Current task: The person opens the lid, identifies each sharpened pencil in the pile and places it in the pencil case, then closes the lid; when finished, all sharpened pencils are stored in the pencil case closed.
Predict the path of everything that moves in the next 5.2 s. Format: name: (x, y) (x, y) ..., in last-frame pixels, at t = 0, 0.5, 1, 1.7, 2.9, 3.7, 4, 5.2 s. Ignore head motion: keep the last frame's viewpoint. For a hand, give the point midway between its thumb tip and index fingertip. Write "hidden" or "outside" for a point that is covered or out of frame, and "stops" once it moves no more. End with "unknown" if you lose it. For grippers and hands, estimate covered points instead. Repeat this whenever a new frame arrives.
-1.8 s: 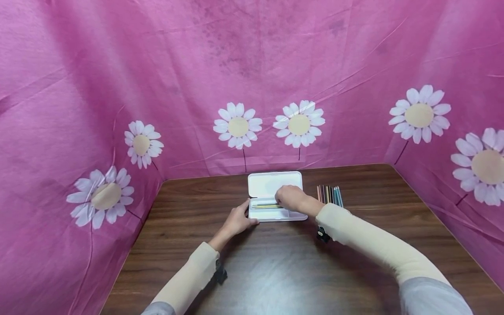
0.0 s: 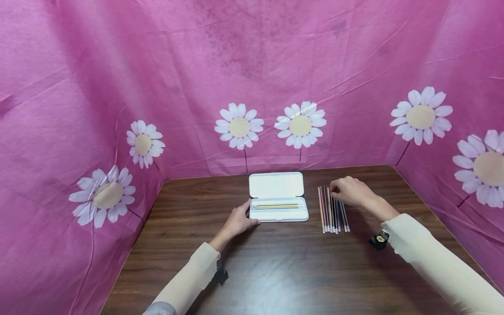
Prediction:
teal blue pencil: (344, 212) (344, 212) (344, 209) (346, 210) (307, 195) (285, 198) (279, 200) (278, 203)
right hand: (337, 195) (353, 208) (354, 209) (355, 212) (319, 199) (291, 199) (286, 200) (292, 197)

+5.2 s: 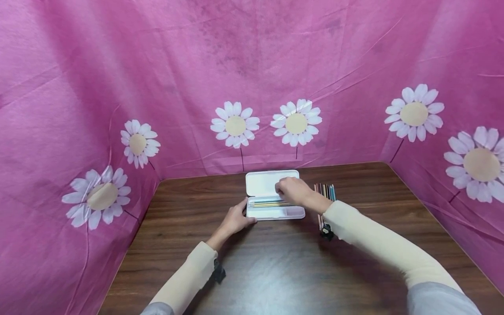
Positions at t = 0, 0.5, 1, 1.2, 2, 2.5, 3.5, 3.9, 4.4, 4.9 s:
teal green pencil: (334, 192) (334, 192) (334, 192) (334, 192) (336, 208) (340, 209) (318, 193) (298, 192) (283, 195) (274, 199)
right hand: (289, 195) (316, 186) (344, 198) (346, 203) (347, 207) (350, 208) (326, 194) (309, 194) (291, 196) (281, 199)

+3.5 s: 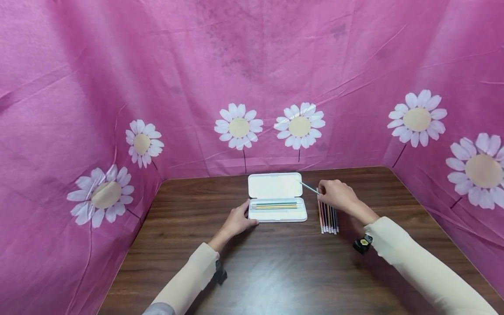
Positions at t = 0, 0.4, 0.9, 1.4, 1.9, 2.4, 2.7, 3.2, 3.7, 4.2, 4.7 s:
teal green pencil: (323, 195) (303, 194) (287, 197) (277, 201) stops
right hand: (328, 197) (311, 196) (293, 198) (284, 201) (282, 202) (282, 201) (284, 203) (287, 203) (305, 196) (340, 203) (346, 212)

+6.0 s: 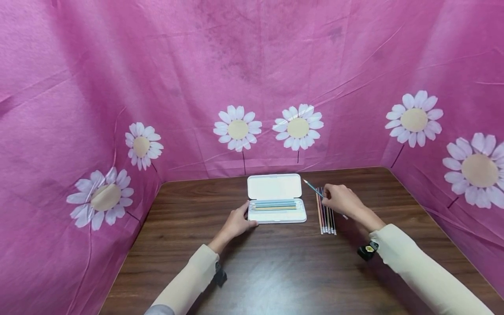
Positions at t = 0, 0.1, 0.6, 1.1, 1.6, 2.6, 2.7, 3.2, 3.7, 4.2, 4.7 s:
blue pencil: (325, 199) (320, 196) (298, 195) (282, 201) (275, 203) (274, 204) (276, 204) (276, 204) (276, 204) (276, 204) hidden
right hand: (333, 201) (328, 199) (307, 197) (289, 200) (282, 205) (282, 203) (282, 200) (285, 180) (276, 180) (274, 182) (274, 208)

